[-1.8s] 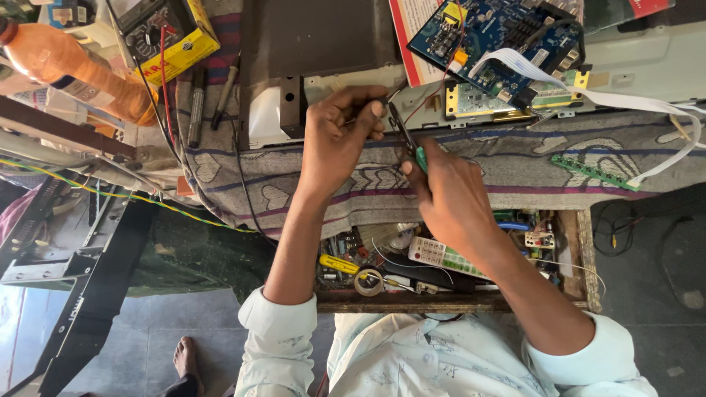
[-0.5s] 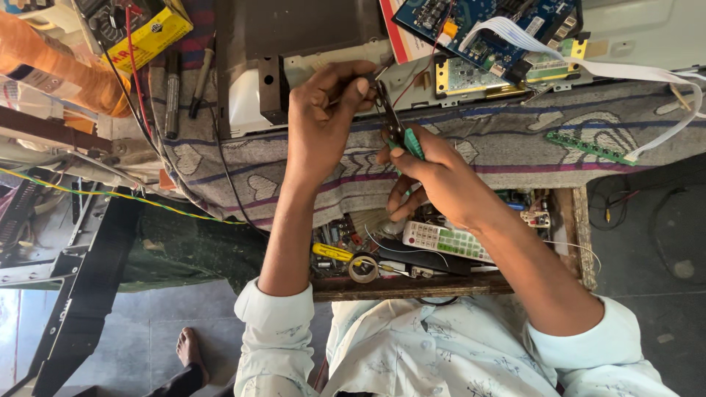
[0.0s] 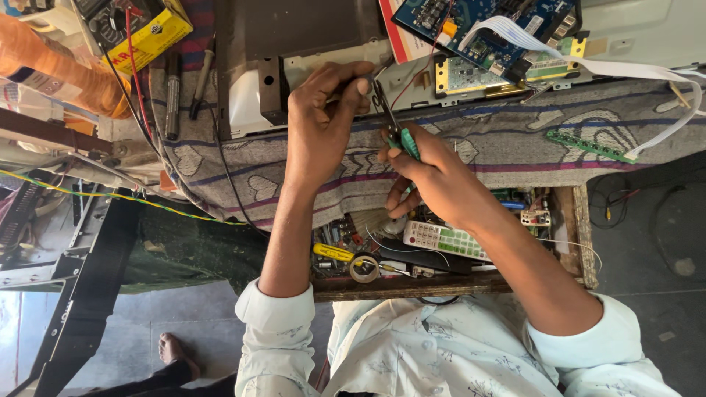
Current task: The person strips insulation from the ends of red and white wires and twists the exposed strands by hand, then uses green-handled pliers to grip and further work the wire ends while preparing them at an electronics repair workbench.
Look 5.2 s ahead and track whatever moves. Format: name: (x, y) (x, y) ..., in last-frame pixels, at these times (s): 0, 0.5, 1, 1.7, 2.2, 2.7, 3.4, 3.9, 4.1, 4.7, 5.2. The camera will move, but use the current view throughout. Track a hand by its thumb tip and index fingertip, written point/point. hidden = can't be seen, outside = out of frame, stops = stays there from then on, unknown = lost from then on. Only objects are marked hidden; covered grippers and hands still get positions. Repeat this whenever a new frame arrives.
green-handled pliers: (395, 126) (393, 126) (391, 127) (392, 126) (392, 128) (384, 123) (382, 121) (382, 120) (380, 120) (383, 122) (385, 124)
right hand: (393, 154)/(383, 146) (391, 153)/(383, 148) (388, 157)/(385, 144) (388, 154)/(394, 140) (390, 161)/(379, 146) (386, 155)/(380, 146) (386, 157)/(384, 147) (388, 162)/(387, 148) (387, 157)/(392, 146) (379, 149)/(389, 138) (384, 155)/(382, 156)

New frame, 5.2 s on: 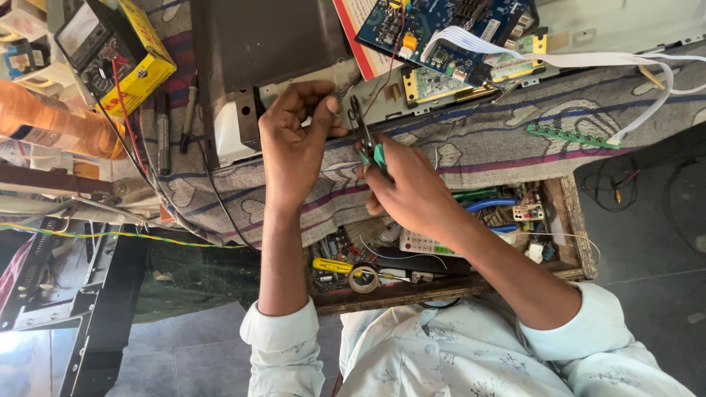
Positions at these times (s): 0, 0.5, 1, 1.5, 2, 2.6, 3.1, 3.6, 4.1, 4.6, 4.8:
green-handled pliers: (365, 137) (360, 137) (359, 137) (358, 135) (356, 133) (361, 136) (360, 137) (358, 135) (357, 132) (352, 155) (406, 144)
left hand: (334, 99)/(335, 88) (331, 100)/(336, 92) (332, 99)/(335, 91) (330, 99)/(336, 90) (329, 100)/(334, 91) (332, 101)/(336, 92) (332, 99)/(338, 95) (331, 104)/(336, 94) (330, 102)/(337, 93) (314, 120)/(318, 113) (336, 171)/(337, 162)
right hand: (367, 167)/(367, 168) (367, 167)/(366, 168) (364, 169)/(366, 162) (368, 168)/(370, 153) (357, 155)/(369, 155) (363, 164)/(369, 162) (367, 165)/(367, 163) (361, 165)/(367, 159) (361, 158)/(368, 145) (353, 176)/(369, 172) (384, 168)/(396, 159)

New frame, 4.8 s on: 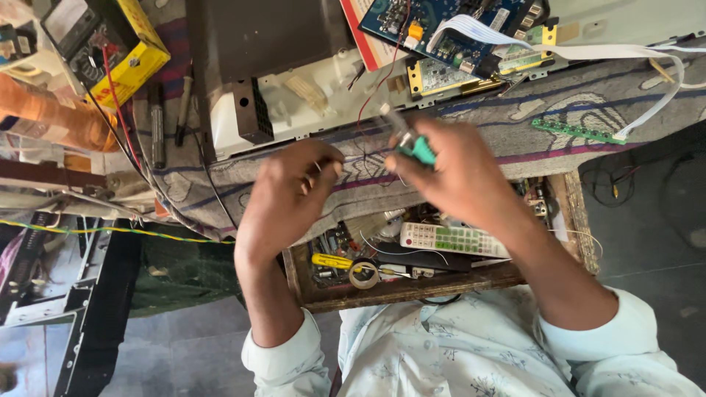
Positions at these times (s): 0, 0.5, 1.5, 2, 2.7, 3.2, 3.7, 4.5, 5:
green-handled pliers: (408, 138) (417, 54) (387, 43) (399, 25) (408, 14) (408, 16) outside outside outside
thin red and white wires: (355, 79) (357, 84) (371, 58) (372, 50) (373, 45) stops
left hand: (336, 165)/(338, 156) (353, 89)/(348, 83) (359, 62)/(369, 51) (362, 58)/(364, 56) (369, 51)/(358, 52) (373, 50)/(363, 53) (372, 54)/(361, 54) (366, 51)/(361, 55) (368, 48)/(378, 49)
right hand: (385, 163)/(398, 153) (390, 83)/(409, 72) (376, 66)/(405, 63) (377, 48)/(389, 45) (382, 42)/(401, 43) (387, 40)/(394, 34) (385, 36)/(394, 30) (385, 10)/(404, 4) outside

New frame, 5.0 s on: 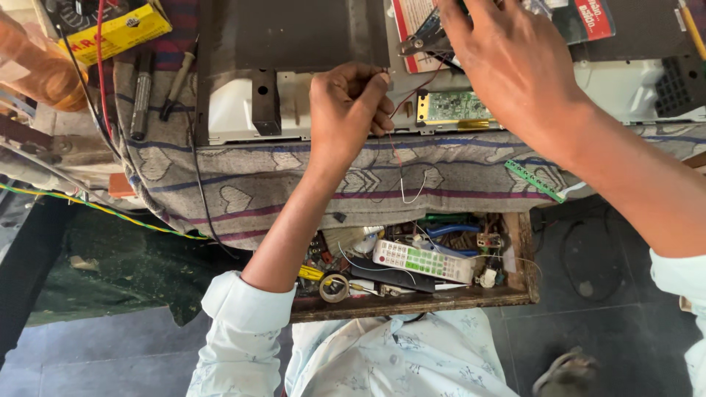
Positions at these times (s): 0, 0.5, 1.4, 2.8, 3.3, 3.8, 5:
green-handled pliers: (428, 35) (417, 68) (412, 74) (416, 76) (413, 79) (411, 79) (413, 59)
left hand: (382, 73)/(388, 77) (385, 78)/(391, 80) (384, 76)/(388, 78) (395, 79)/(390, 84) (390, 77)/(389, 83) (388, 76)/(383, 84) (386, 88)/(389, 83)
right hand: (488, 39)/outside (458, 45)/(443, 19) (455, 55)/(448, 33) (449, 85)/(464, 91) (454, 91)/(463, 94) (446, 98)/(462, 98) (397, 87)/(411, 80)

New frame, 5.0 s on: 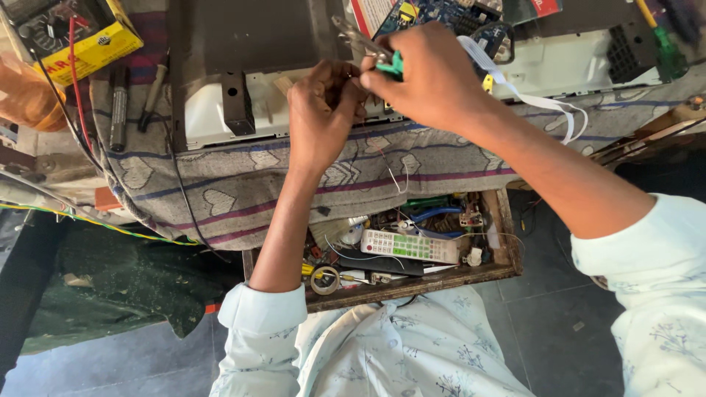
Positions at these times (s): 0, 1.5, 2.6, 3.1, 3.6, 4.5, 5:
green-handled pliers: (375, 51) (347, 52) (390, 46) (396, 51) (404, 58) hidden hidden
left hand: (354, 81)/(356, 76) (341, 89)/(348, 82) (358, 76)/(357, 69) (346, 70)/(344, 76) stops
right hand: (363, 79)/(376, 71) (353, 70)/(364, 41) (367, 62)/(377, 46) unknown

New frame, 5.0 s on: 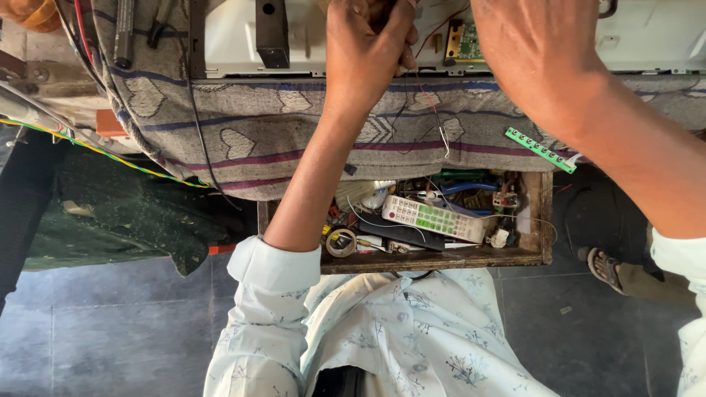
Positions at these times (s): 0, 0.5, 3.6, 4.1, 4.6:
green-handled pliers: hidden hidden (458, 5) outside outside
left hand: outside/(412, 14) outside/(408, 18) outside/(397, 11) outside outside/(412, 2)
right hand: outside/(518, 7) outside/(509, 12) (488, 16)/(507, 26) unknown

